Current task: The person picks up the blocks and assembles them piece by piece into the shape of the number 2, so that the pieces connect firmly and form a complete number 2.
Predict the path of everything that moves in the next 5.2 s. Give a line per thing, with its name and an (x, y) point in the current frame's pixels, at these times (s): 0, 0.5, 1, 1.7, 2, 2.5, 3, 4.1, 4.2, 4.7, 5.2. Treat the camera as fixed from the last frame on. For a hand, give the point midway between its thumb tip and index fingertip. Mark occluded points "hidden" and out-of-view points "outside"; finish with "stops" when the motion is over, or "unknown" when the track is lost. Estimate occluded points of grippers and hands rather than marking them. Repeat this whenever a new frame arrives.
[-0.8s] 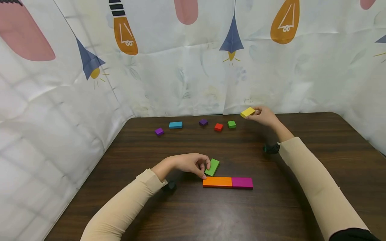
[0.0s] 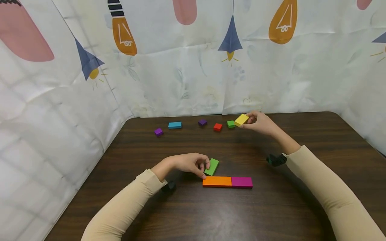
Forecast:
yellow rectangular block: (241, 120) (238, 125) (236, 134) (229, 144) (226, 148) (225, 150) (221, 152) (220, 153) stops
right hand: (239, 121) (236, 127) (234, 136) (227, 146) (224, 150) (222, 152) (218, 153) (217, 156) (217, 155) (216, 154) (213, 154)

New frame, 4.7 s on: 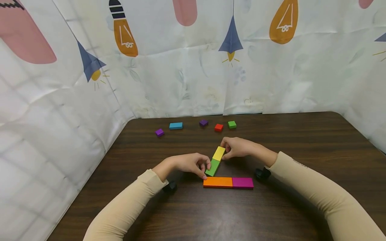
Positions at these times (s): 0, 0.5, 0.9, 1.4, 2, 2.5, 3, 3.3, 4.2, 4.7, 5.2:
right hand: (217, 154) (214, 155) (214, 156) (214, 156) (215, 155) (218, 151) (220, 136) (222, 130) (227, 123) stops

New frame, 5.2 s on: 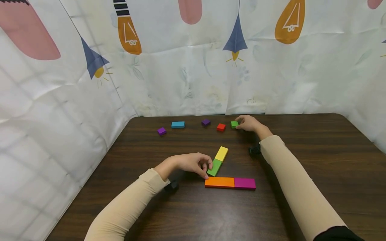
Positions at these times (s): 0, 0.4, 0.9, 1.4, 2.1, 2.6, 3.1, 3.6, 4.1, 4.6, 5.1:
small green square block: (235, 125) (235, 124) (236, 123) (233, 125) (233, 131) (232, 136) (229, 141) (228, 143) stops
right hand: (231, 124) (232, 125) (232, 124) (230, 126) (230, 133) (229, 138) (226, 143) (224, 145) stops

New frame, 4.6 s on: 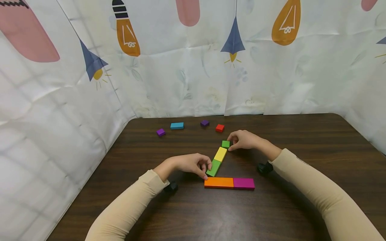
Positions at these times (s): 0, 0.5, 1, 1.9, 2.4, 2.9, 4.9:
right hand: (223, 147) (222, 146) (222, 146) (222, 146) (222, 135) (219, 129) (222, 132)

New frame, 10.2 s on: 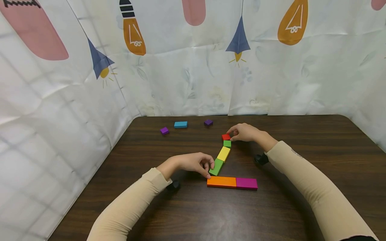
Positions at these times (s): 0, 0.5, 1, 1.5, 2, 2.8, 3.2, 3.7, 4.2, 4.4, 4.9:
left hand: (206, 175) (205, 174) (198, 150) (197, 134) (198, 125) (202, 121) (203, 121) (204, 123) (205, 124) (206, 125) (210, 126)
right hand: (224, 137) (225, 136) (230, 147) (229, 166) (226, 171) stops

